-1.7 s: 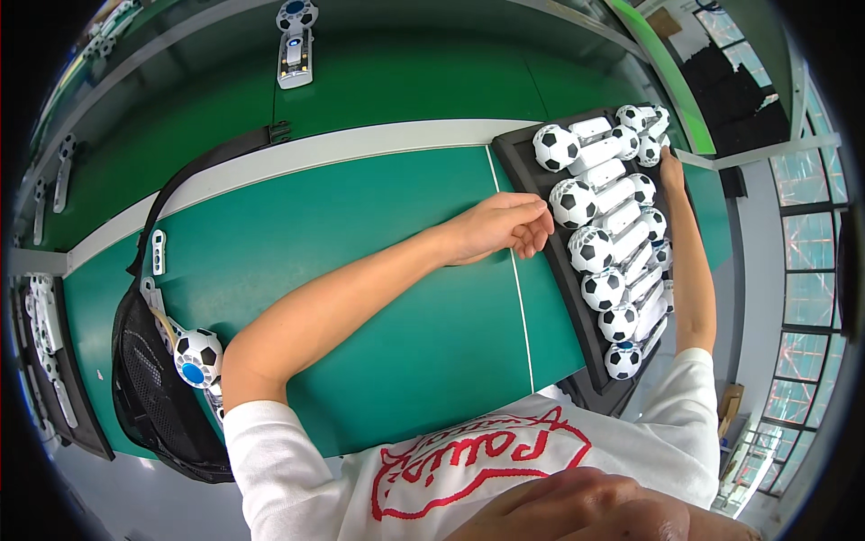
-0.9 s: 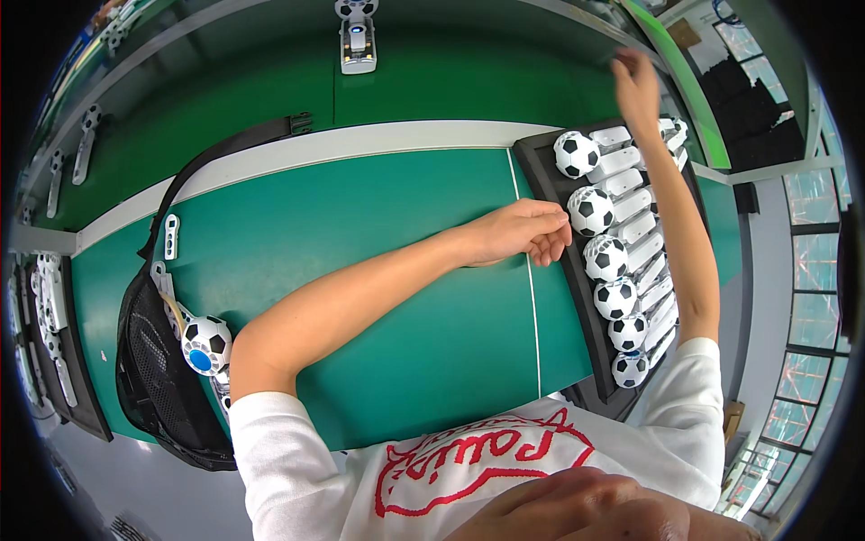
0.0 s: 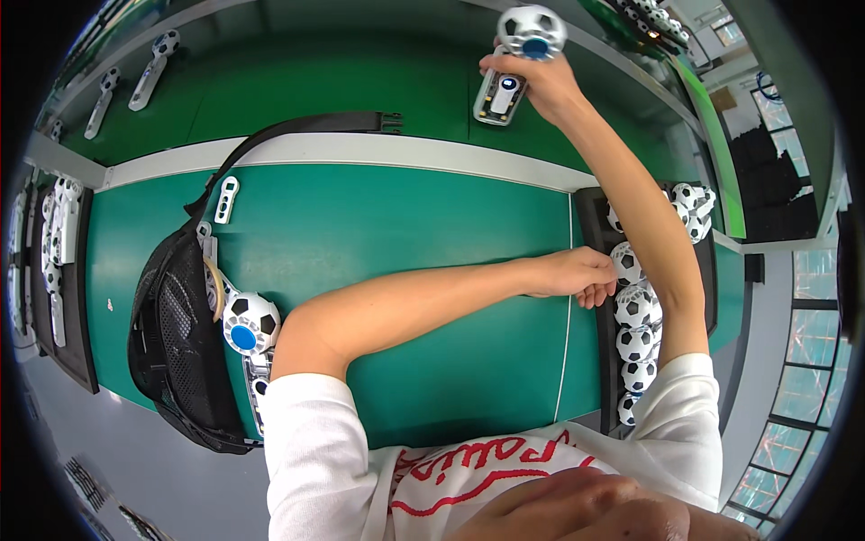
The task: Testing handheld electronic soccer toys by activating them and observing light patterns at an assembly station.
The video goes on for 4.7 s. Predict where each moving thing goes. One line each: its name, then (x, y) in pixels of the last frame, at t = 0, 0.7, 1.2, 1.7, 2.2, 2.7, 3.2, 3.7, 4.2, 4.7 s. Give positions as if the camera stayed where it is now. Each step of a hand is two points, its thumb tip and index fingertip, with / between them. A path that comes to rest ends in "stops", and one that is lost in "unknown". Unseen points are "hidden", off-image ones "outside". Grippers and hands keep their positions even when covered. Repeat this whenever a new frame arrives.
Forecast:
soccer-ball handheld fan with blue cap: (515, 65) (758, 365) (611, 261) (505, 214) (511, 217) (507, 220) (508, 218) (507, 220) (506, 221) (500, 223)
left hand: (614, 275)/(605, 295) (625, 281)/(618, 297) (612, 275)/(611, 287) (602, 286)/(608, 292) (607, 288)/(609, 297) (599, 269)/(608, 283) (604, 285)/(607, 291) (603, 290)/(607, 296) (604, 273)/(612, 288) (601, 295)/(603, 306)

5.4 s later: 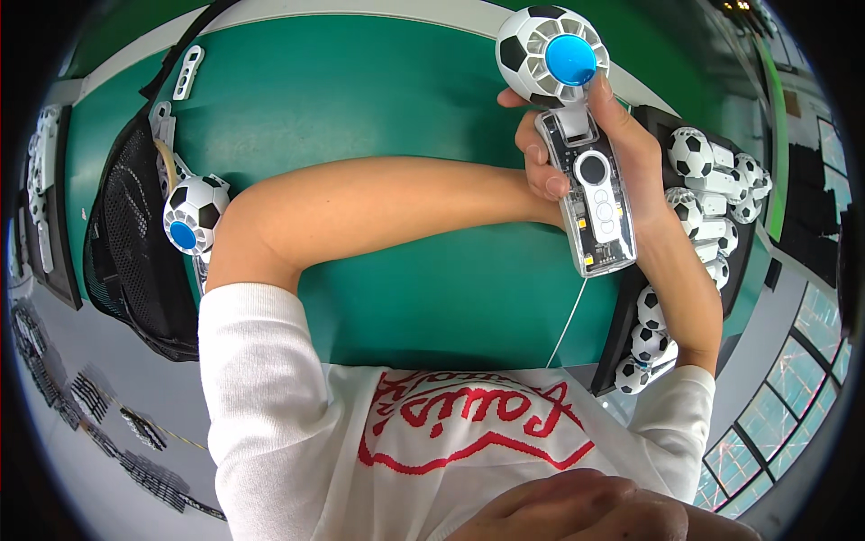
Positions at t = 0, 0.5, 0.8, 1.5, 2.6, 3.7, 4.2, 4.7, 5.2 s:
soccer-ball handheld fan with blue cap: (578, 139) (614, 143) (733, 237) (757, 242) hidden hidden hidden (771, 226) (771, 226)
soccer-ball handheld fan with blue cap: hidden outside outside outside outside (458, 73) (816, 352) (691, 112) (682, 113)
left hand: (597, 194)/(593, 197) (600, 203)/(599, 194) (636, 248)/(633, 240) (626, 236)/(612, 240) (640, 245)/(630, 254) (653, 243)/(644, 252) (652, 246)/(642, 254) (639, 123)/(661, 164) (637, 125)/(659, 163)
right hand: (599, 66)/(504, 101) (644, 77)/(538, 118) (789, 257)/(744, 199) (784, 242)/(778, 241) (778, 107)/(778, 95) (547, 93)/(539, 46) (813, 274)/(807, 180) (661, 123)/(643, 58) (642, 148)/(630, 63)

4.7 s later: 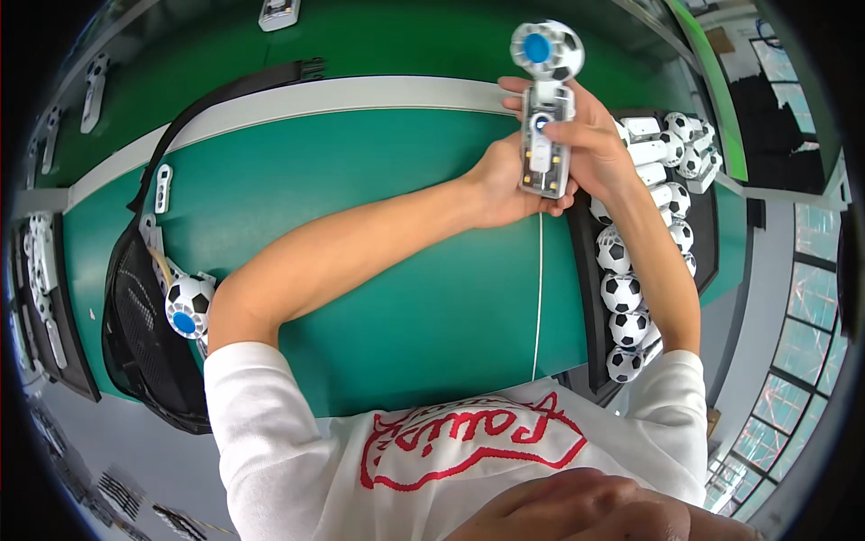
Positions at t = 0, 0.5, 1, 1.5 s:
right hand: (550, 126)/(527, 72) (544, 156)/(516, 82) (543, 131)/(516, 90) (545, 148)/(520, 91)

